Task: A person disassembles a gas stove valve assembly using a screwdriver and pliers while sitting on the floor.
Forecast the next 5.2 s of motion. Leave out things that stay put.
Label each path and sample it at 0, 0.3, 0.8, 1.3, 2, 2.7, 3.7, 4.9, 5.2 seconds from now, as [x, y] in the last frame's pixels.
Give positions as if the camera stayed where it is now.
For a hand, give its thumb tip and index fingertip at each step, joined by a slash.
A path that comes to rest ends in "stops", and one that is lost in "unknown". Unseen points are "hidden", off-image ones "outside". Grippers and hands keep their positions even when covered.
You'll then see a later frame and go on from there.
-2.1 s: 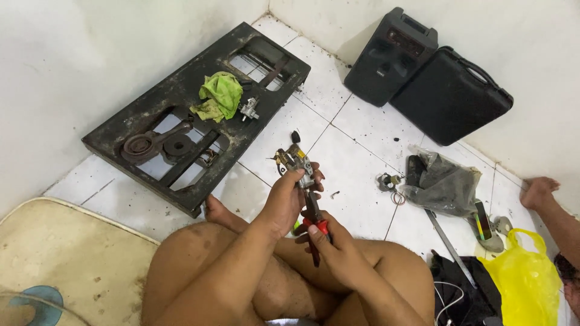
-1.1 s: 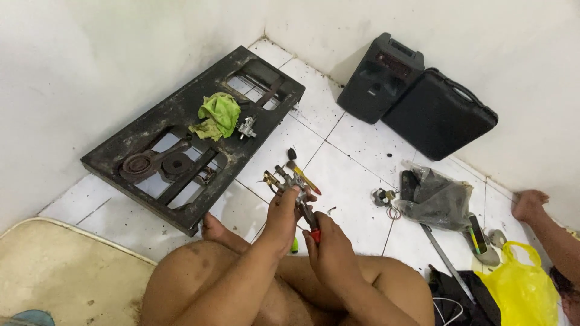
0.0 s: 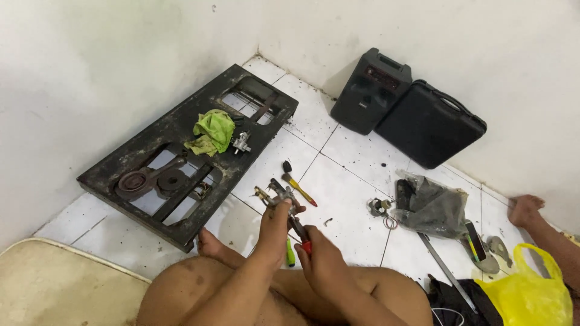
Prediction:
red-handled pliers: [304, 240] [305, 248] [308, 241] [304, 246] [305, 246] [309, 246] [308, 239] [303, 252] [307, 257]
left hand: [285, 204]/[296, 202] [285, 200]/[302, 196] [289, 204]/[301, 205] [287, 199]/[303, 195] [282, 202]/[304, 185] [283, 200]/[308, 192] [284, 202]/[300, 195] [274, 201]/[307, 198] [264, 201]/[304, 194]
right hand: [298, 249]/[301, 234] [304, 250]/[292, 252] [302, 248]/[308, 230] [298, 255]/[301, 243] [302, 252]/[292, 250] [302, 251]/[297, 255] [304, 246]/[311, 231] [303, 255]/[291, 257] [314, 258]/[293, 254]

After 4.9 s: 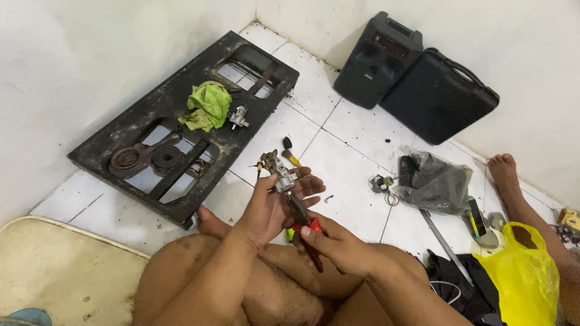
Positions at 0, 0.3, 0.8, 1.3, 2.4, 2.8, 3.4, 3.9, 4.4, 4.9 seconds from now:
metal gas valve assembly: [276, 172] [275, 172] [283, 181] [286, 181] [286, 178] [289, 181] [288, 179] [276, 175] [284, 174] [287, 175]
left hand: [275, 174]/[310, 171] [264, 174]/[307, 167] [276, 186]/[316, 177] [283, 186]/[314, 174] [278, 178]/[317, 176] [285, 185]/[318, 177] [290, 185]/[310, 178] [261, 168]/[298, 173] [270, 169]/[311, 176] [280, 174]/[307, 178]
right hand: [305, 230]/[292, 231] [317, 232]/[294, 228] [317, 233]/[296, 237] [321, 229]/[298, 236] [323, 227]/[305, 237] [327, 224]/[314, 242] [317, 225]/[308, 235] [317, 231]/[298, 231] [315, 215]/[298, 228] [322, 212]/[312, 234]

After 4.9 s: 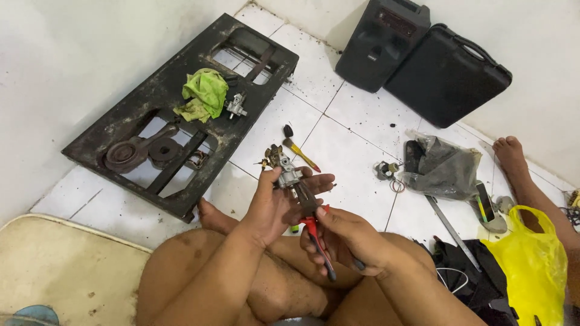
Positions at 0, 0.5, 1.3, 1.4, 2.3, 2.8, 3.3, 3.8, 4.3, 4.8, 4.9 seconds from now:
metal gas valve assembly: [284, 169] [287, 172] [283, 174] [283, 175] [273, 170] [262, 167] [258, 171] [226, 152] [234, 153] stops
red-handled pliers: [313, 219] [316, 220] [318, 212] [318, 212] [311, 224] [415, 156] [334, 203] [315, 190] [307, 182] [324, 190] [324, 190]
green-handled screwdriver: [295, 228] [295, 228] [295, 228] [295, 228] [295, 228] [295, 228] [295, 228] [295, 228] [295, 228] [285, 197] [286, 199]
left hand: [276, 168]/[305, 172] [283, 171]/[309, 176] [285, 176]/[304, 178] [284, 177]/[302, 179] [259, 163]/[301, 168] [249, 156]/[285, 162] [242, 155]/[278, 163] [215, 141]/[246, 145] [225, 136]/[252, 144] [214, 138]/[255, 149] [212, 138]/[254, 149]
right hand: [322, 207]/[312, 230] [322, 211]/[312, 227] [312, 218]/[312, 229] [311, 217]/[311, 228] [313, 230]/[298, 216] [418, 152]/[402, 142] [320, 196]/[319, 196] [314, 201]/[320, 195] [308, 192]/[311, 182] [285, 217]/[291, 215] [289, 216]/[293, 214]

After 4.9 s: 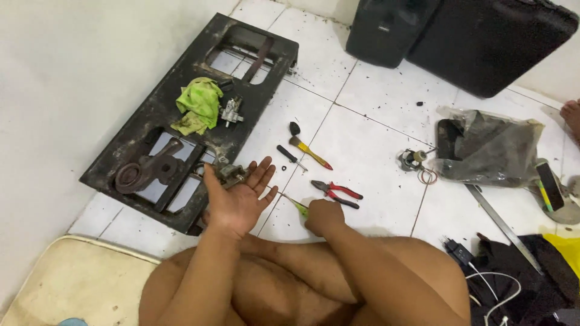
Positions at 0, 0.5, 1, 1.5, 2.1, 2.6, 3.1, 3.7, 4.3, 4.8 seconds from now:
metal gas valve assembly: [227, 171] [222, 169] [223, 164] [241, 173] [250, 183] [253, 185] [249, 185] [251, 192] stops
green-handled screwdriver: [302, 208] [301, 174] [308, 164] [314, 196] [335, 208] [472, 174] [427, 244] [322, 283] [295, 257] [295, 250]
left hand: [201, 160]/[252, 163] [195, 156]/[248, 156] [204, 150]/[247, 153] [241, 162]/[261, 172] [251, 172]/[266, 182] [252, 173]/[268, 183] [251, 172]/[266, 182] [225, 175]/[277, 184] stops
right hand: [311, 223]/[316, 219] [312, 180]/[306, 173] [314, 172]/[311, 166] [320, 200]/[322, 193] [337, 215]/[341, 205] [461, 182]/[473, 167] [422, 257]/[434, 238] [322, 280]/[324, 266] [308, 252]/[306, 248] [309, 247]/[305, 243]

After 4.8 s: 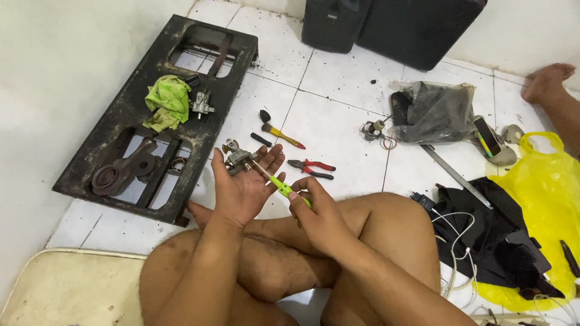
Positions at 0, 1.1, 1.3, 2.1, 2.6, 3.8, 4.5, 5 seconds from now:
metal gas valve assembly: [237, 158] [240, 160] [239, 160] [240, 161] [242, 161] [244, 159] [239, 164] [249, 165]
green-handled screwdriver: [283, 187] [282, 185] [282, 183] [281, 184] [282, 189] [302, 189] [305, 199] [315, 186]
left hand: [210, 147]/[260, 148] [231, 151]/[257, 157] [231, 152]/[258, 157] [231, 153]/[258, 157] [232, 153]/[262, 156] [237, 155]/[266, 150] [233, 164]/[266, 155] [262, 173]/[263, 149]
right hand: [295, 194]/[291, 193] [287, 195]/[291, 187] [288, 193]/[292, 187] [288, 197]/[291, 189] [288, 193]/[285, 192] [301, 196]/[305, 188] [305, 210]/[307, 200] [315, 196]/[318, 184]

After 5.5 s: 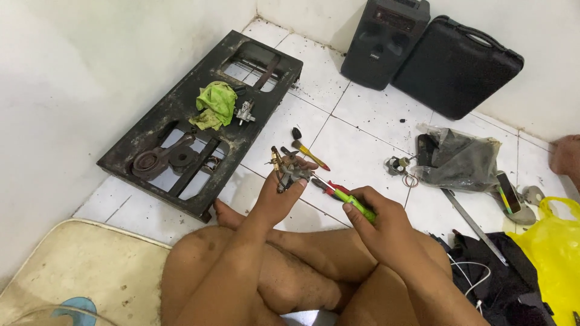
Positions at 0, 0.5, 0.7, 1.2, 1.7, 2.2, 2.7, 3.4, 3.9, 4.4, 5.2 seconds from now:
metal gas valve assembly: [287, 171] [290, 175] [294, 179] [265, 165] [267, 165] [269, 165] [272, 165] [273, 164] [274, 164] [275, 167] [279, 167]
green-handled screwdriver: [346, 198] [349, 198] [349, 203] [322, 217] [307, 207] [305, 207] [297, 203] [302, 213] [304, 212] [307, 206] [305, 202]
left hand: [301, 184]/[306, 165] [306, 186]/[306, 167] [305, 193]/[311, 173] [256, 157]/[282, 163] [253, 156]/[285, 161] [256, 157]/[287, 162] [262, 157]/[293, 161] [264, 161]/[294, 160] [270, 163]/[296, 161] [272, 164]/[295, 167] [278, 166]/[297, 174]
right hand: [348, 209]/[348, 198] [353, 206]/[350, 196] [363, 203]/[351, 221] [325, 225]/[326, 219] [312, 216]/[311, 212] [308, 217]/[307, 211] [305, 207]/[298, 210] [310, 205]/[302, 213] [310, 208]/[304, 215] [306, 215]/[314, 203] [307, 213]/[306, 203]

